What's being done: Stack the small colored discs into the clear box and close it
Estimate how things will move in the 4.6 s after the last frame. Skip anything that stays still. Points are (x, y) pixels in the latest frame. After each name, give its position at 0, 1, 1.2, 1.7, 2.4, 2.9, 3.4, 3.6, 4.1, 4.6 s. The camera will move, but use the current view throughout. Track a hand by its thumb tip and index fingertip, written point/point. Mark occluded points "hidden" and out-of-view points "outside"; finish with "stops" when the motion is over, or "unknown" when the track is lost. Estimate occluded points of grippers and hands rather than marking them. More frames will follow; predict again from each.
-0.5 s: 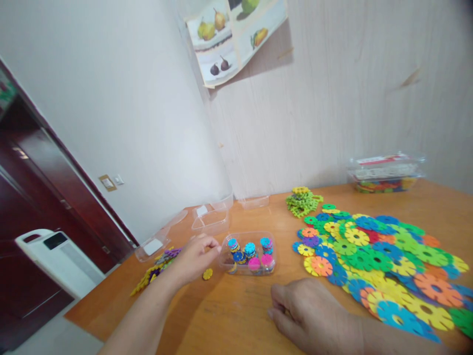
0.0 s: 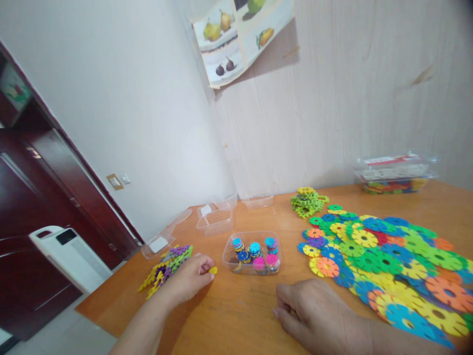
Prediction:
small yellow disc: (213, 270) (245, 254) (245, 254) (245, 254) (245, 254) (245, 254) (245, 254) (245, 254) (245, 254) hidden
left hand: (212, 277)/(214, 272) (236, 250)/(242, 249) (237, 249)/(244, 249) (237, 244)/(241, 240) (213, 274)/(212, 271) (211, 256)/(209, 255) (234, 252)/(235, 251) (233, 256)/(235, 256) (232, 252)/(236, 255) (257, 254)/(257, 245)

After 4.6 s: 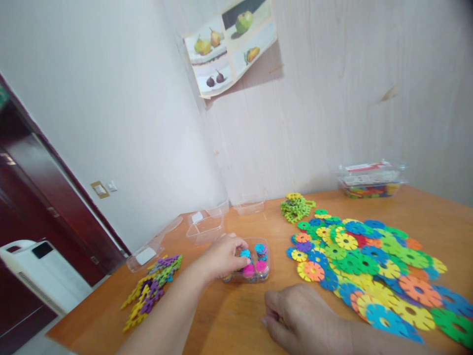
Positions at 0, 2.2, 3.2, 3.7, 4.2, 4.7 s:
small light blue disc: (245, 253) (245, 253) (245, 253) (244, 256) (223, 262) (223, 264)

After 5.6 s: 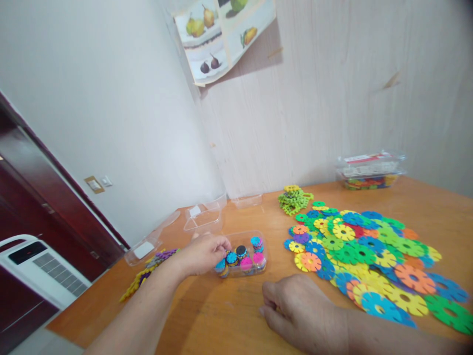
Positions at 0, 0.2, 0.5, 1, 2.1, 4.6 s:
left hand: (224, 255)/(230, 255) (223, 256)/(229, 256) (233, 260)/(233, 249) (233, 258)/(236, 250) (221, 248)/(223, 248) unknown

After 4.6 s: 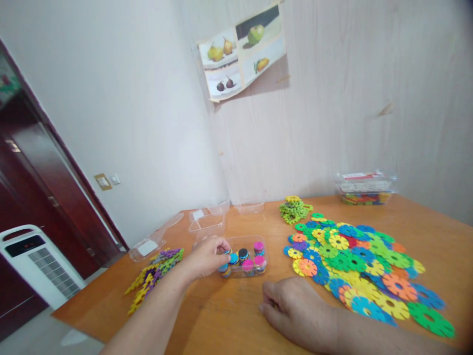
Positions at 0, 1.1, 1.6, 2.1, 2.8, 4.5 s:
clear lid with label: (147, 248) (147, 248) (146, 250) (132, 237) (209, 237) (240, 248)

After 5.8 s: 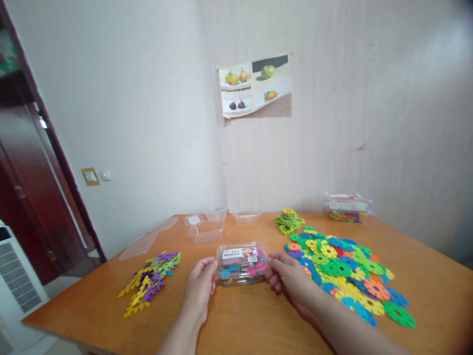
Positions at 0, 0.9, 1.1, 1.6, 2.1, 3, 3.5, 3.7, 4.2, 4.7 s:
left hand: (218, 261)/(218, 261) (218, 260)/(216, 258) (218, 259)/(217, 257) (218, 245)/(217, 252) (220, 248)/(220, 251) stops
right hand: (267, 260)/(267, 263) (268, 256)/(265, 252) (267, 255)/(265, 252) (267, 254)/(265, 256) (269, 252)/(271, 251) (258, 245)/(263, 250) (258, 247)/(261, 252) stops

